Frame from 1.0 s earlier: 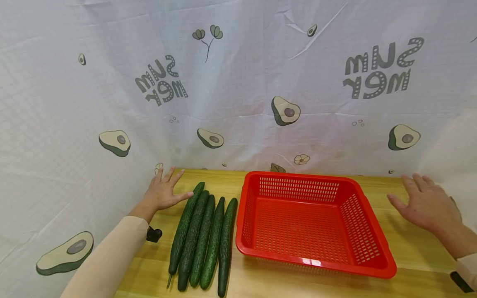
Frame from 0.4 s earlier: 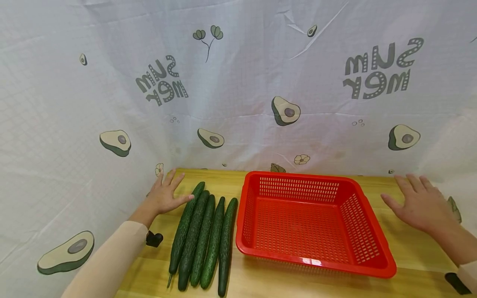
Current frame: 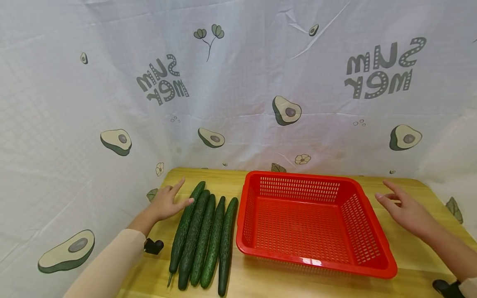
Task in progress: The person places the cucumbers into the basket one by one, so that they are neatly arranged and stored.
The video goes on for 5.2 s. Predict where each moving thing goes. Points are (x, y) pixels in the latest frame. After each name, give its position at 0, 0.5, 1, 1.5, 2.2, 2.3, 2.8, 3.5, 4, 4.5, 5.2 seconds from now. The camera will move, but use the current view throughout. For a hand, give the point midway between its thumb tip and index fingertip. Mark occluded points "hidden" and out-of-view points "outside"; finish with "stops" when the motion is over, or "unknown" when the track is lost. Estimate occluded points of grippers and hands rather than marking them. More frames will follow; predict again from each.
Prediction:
long cucumber with stem: (183, 226) (183, 226) (184, 226) (183, 223) (182, 210) (183, 207) (198, 193) (238, 188) (259, 191) (275, 192) (288, 194)
left hand: (196, 190) (196, 208) (195, 214) (193, 213) (190, 201) (191, 198) (212, 189) (248, 191) (266, 194) (282, 196) (296, 198)
right hand: (393, 190) (378, 200) (377, 199) (376, 200) (376, 200) (376, 200) (375, 200) (376, 200) (375, 200) (375, 200) (371, 201)

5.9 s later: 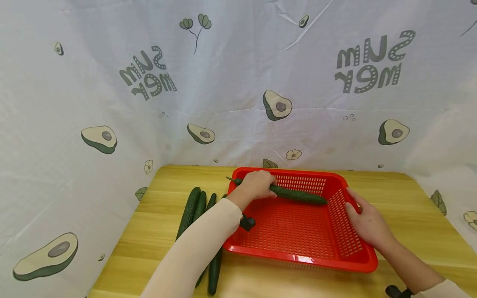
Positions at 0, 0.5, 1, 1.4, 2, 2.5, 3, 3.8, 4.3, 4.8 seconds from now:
thick dark green cucumber: (186, 218) (186, 218) (186, 218) (186, 218) (186, 218) (186, 218) (186, 218) (172, 244) (166, 236) (165, 227)
left hand: (285, 193) (285, 193) (284, 191) (281, 187) (234, 175) (194, 189) (191, 211) (192, 220) (184, 213) (184, 203)

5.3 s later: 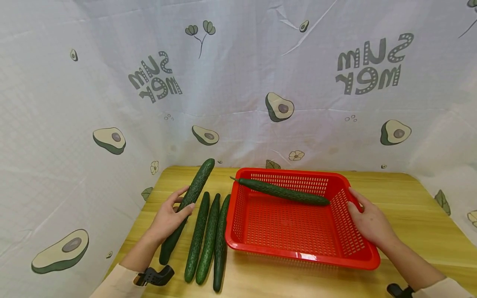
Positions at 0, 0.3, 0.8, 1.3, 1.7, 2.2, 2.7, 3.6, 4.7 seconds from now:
thick dark green cucumber: (186, 210) (190, 209) (204, 201) (221, 194) (237, 190) (259, 190) (276, 194) (285, 198) (285, 200)
left hand: (198, 196) (206, 199) (222, 196) (239, 189) (253, 190) (270, 193) (284, 196) (300, 202) (301, 204)

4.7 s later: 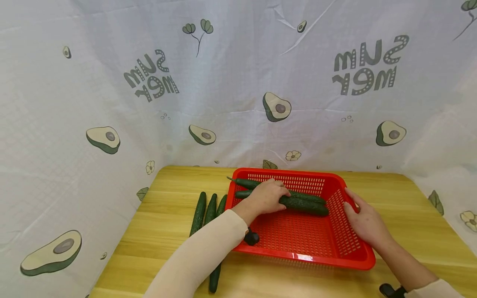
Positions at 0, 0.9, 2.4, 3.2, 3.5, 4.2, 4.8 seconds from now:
slim dark green cucumber: (196, 224) (196, 224) (196, 224) (191, 235) (189, 237) (184, 226) (184, 218)
left hand: (297, 204) (295, 191) (207, 209) (203, 226) (201, 225) (194, 216) (193, 212)

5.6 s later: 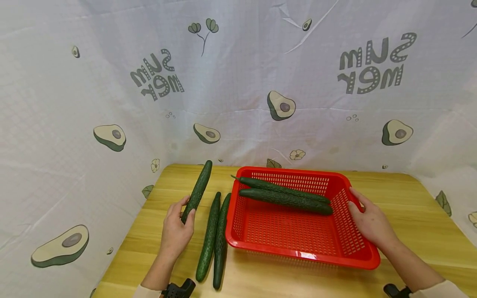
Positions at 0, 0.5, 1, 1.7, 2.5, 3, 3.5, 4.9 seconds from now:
slim dark green cucumber: (192, 206) (197, 203) (206, 201) (221, 201) (259, 207) (275, 200) (287, 203) (290, 217)
left hand: (199, 204) (205, 204) (213, 205) (227, 209) (259, 216) (274, 206) (287, 205) (310, 202)

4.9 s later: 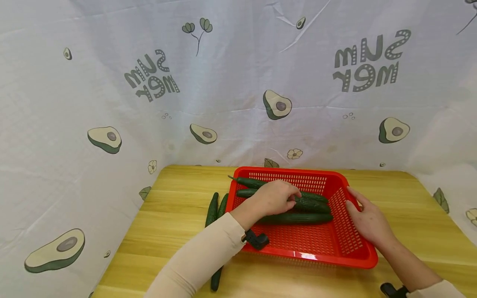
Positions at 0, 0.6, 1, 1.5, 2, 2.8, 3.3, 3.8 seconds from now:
brighter green tapered cucumber: (211, 215) (211, 215) (211, 215) (211, 215) (211, 215) (198, 238) (191, 231) (193, 220)
left hand: (307, 201) (293, 197) (257, 187) (219, 209) (217, 234) (210, 235) (200, 227) (202, 219)

